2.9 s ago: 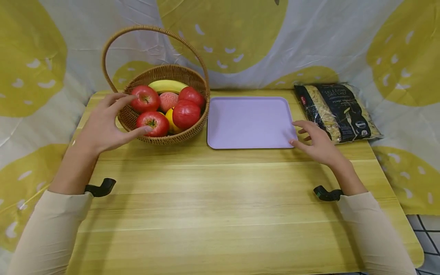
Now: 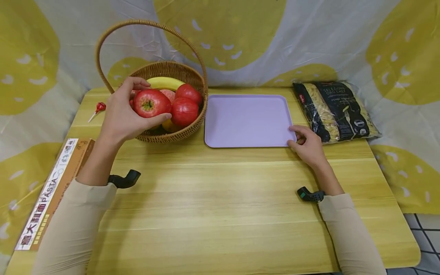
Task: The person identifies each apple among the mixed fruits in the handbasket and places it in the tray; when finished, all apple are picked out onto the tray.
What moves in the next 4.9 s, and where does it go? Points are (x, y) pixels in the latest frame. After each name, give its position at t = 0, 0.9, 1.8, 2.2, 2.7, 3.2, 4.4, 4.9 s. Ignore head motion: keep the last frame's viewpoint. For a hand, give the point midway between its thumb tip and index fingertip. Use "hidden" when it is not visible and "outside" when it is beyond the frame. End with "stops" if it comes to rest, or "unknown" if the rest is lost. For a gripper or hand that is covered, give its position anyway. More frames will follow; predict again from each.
red apple: (152, 105) (225, 109) (235, 102) (231, 99) stops
left hand: (154, 100) (227, 107) (234, 95) (230, 92) (228, 93) (228, 102) (189, 102) (169, 103)

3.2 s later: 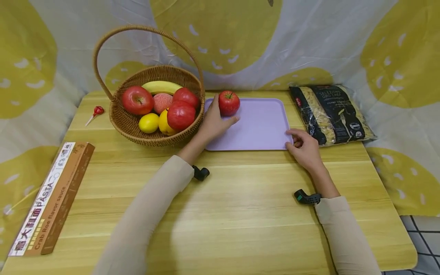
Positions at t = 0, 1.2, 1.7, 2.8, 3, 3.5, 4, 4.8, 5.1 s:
red apple: (181, 116) (181, 116) (181, 116) (181, 116) (182, 113) (183, 114) (178, 111) (183, 104) (208, 109)
left hand: (224, 105) (186, 105) (166, 106) (175, 108) (176, 109) (177, 110) (176, 109) (183, 101) (210, 108)

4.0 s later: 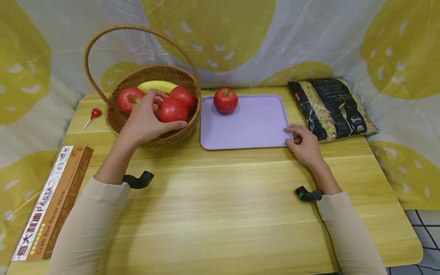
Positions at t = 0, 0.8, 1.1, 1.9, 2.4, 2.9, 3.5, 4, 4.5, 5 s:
red apple: (173, 112) (177, 105) (202, 109) (252, 112) (256, 105) (259, 104) stops
left hand: (171, 110) (178, 102) (205, 107) (252, 110) (255, 102) (256, 101) (256, 98) (253, 104) (247, 112) (227, 113)

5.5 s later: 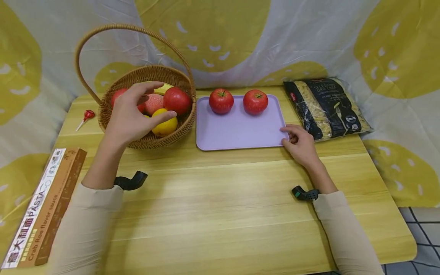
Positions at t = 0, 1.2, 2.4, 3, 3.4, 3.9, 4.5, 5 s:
red apple: (124, 99) (124, 99) (130, 101) (133, 98) (140, 102) (162, 103) (199, 111) (224, 122)
left hand: (165, 99) (130, 98) (129, 99) (134, 93) (142, 96) (163, 100) (200, 110) (224, 118)

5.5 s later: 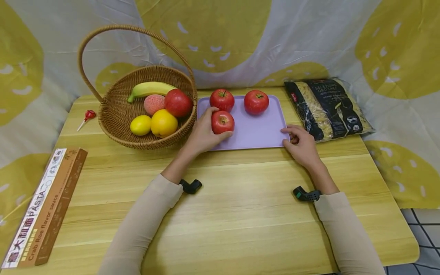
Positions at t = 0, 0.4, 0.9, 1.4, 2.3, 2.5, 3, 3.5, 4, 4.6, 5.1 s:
left hand: (221, 120) (220, 120) (219, 122) (214, 130) (177, 104) (172, 99) (173, 94) (175, 96) (179, 96) (181, 99) (178, 101)

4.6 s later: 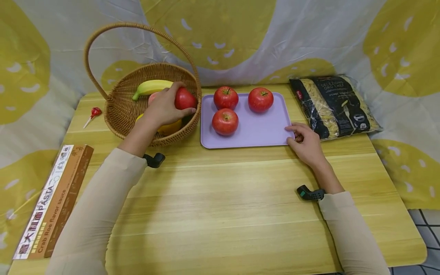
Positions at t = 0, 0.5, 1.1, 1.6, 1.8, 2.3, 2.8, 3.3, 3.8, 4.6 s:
red apple: (184, 99) (182, 100) (175, 100) (196, 103) (206, 104) (244, 115) (258, 118) (265, 119) stops
left hand: (185, 96) (182, 99) (177, 98) (194, 101) (206, 104) (242, 114) (257, 117) (262, 117) (261, 118) (260, 123)

